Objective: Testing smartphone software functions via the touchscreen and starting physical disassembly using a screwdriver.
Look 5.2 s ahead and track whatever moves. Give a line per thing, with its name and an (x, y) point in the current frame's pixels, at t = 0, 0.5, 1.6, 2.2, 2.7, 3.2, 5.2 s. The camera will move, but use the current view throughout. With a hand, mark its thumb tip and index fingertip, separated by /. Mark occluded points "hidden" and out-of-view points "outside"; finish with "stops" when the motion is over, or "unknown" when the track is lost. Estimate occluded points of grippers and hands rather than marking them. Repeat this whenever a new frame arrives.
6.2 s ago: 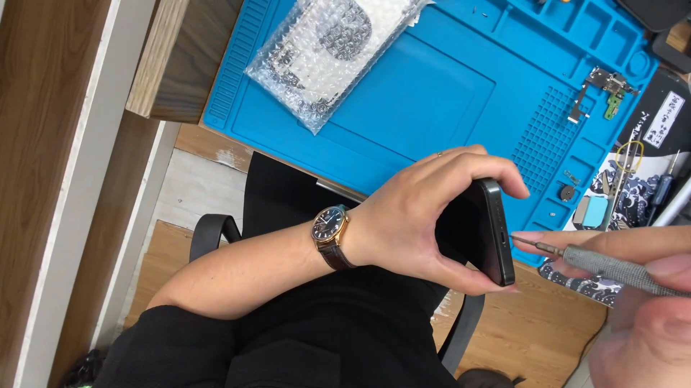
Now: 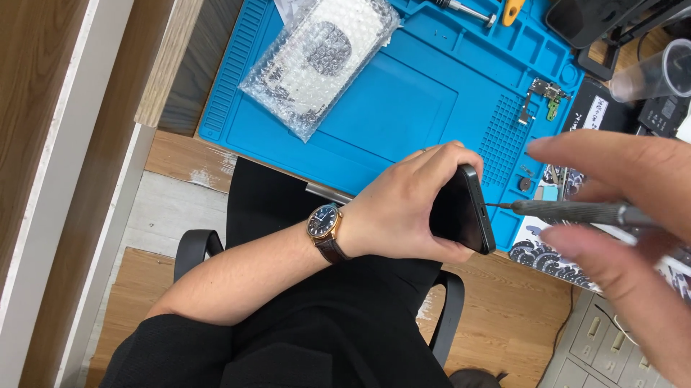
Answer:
gray precision screwdriver: (578, 212) (562, 228) (576, 242) (562, 236) (566, 239) (569, 237) hidden
left hand: (471, 252)/(475, 182) (468, 251)/(475, 184) (467, 250)/(470, 182) (463, 257)/(467, 186) (456, 257)/(465, 183) (461, 250)/(473, 176) (464, 248)/(479, 177)
right hand: (528, 231)/(536, 153) (555, 259)/(554, 189) (560, 264)/(553, 236) (553, 252)/(539, 205) (546, 251)/(557, 233) (554, 261)/(564, 206) unknown

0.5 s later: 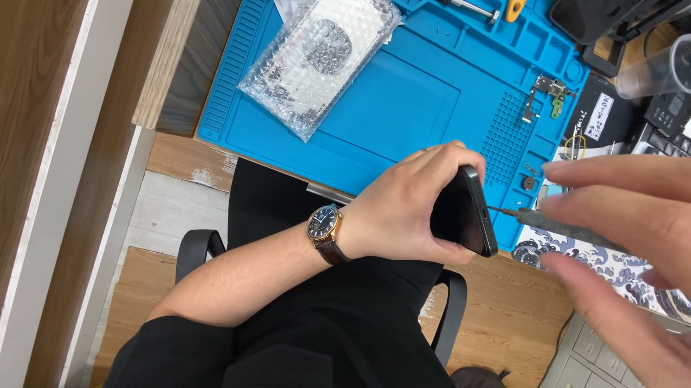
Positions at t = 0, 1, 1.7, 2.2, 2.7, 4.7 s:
gray precision screwdriver: (572, 230) (585, 244) (572, 238) (575, 241) (578, 239) hidden
left hand: (473, 252)/(480, 183) (471, 250)/(475, 181) (468, 258)/(473, 185) (460, 258)/(471, 182) (465, 251)/(479, 174) (468, 249)/(484, 176)
right hand: (564, 261)/(563, 188) (568, 266)/(561, 236) (561, 254)/(547, 205) (553, 252)/(565, 234) (562, 263)/(573, 205) unknown

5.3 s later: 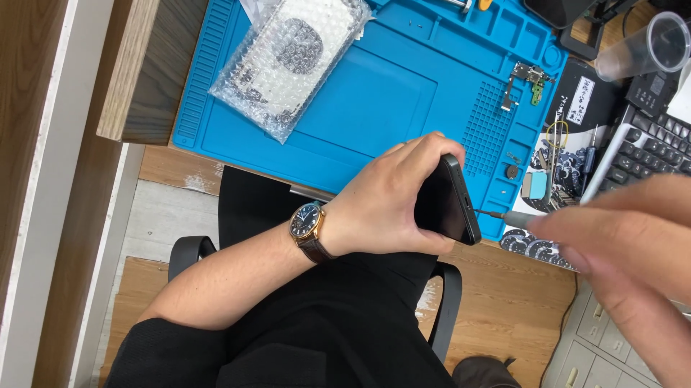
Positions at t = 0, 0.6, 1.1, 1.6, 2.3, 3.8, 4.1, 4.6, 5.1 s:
black smartphone: (446, 200) (448, 197) (456, 200) (456, 197) (407, 191) (430, 190) (436, 189) (424, 197) (426, 168)
gray precision screwdriver: hidden hidden (637, 186) (579, 159) (579, 159) (579, 159) (579, 159) (579, 159) hidden
left hand: (455, 244)/(460, 170) (453, 240)/(459, 163) (466, 238)/(476, 167) (476, 189)/(508, 176) (444, 194)/(465, 197) (467, 211)/(456, 163) (470, 208)/(462, 163) (455, 201)/(447, 174) (446, 177)/(443, 130)

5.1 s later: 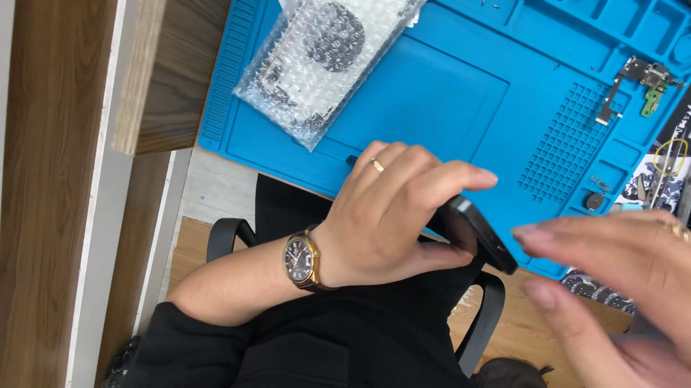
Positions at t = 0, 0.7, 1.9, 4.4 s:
black smartphone: (453, 221) (408, 265) (438, 198) (438, 198)
bubble wrap pouch: (324, 59) (324, 59) (355, 21) (482, 216)
silver phone back housing: (329, 48) (329, 48) (358, 21) (605, 180)
left hand: (482, 227)/(483, 177) (469, 260)/(488, 244) (398, 97)/outside (558, 262)/(646, 322)
right hand: (529, 274)/(527, 232) (516, 286)/(518, 309) (600, 179)/(597, 163) (557, 285)/(590, 247)

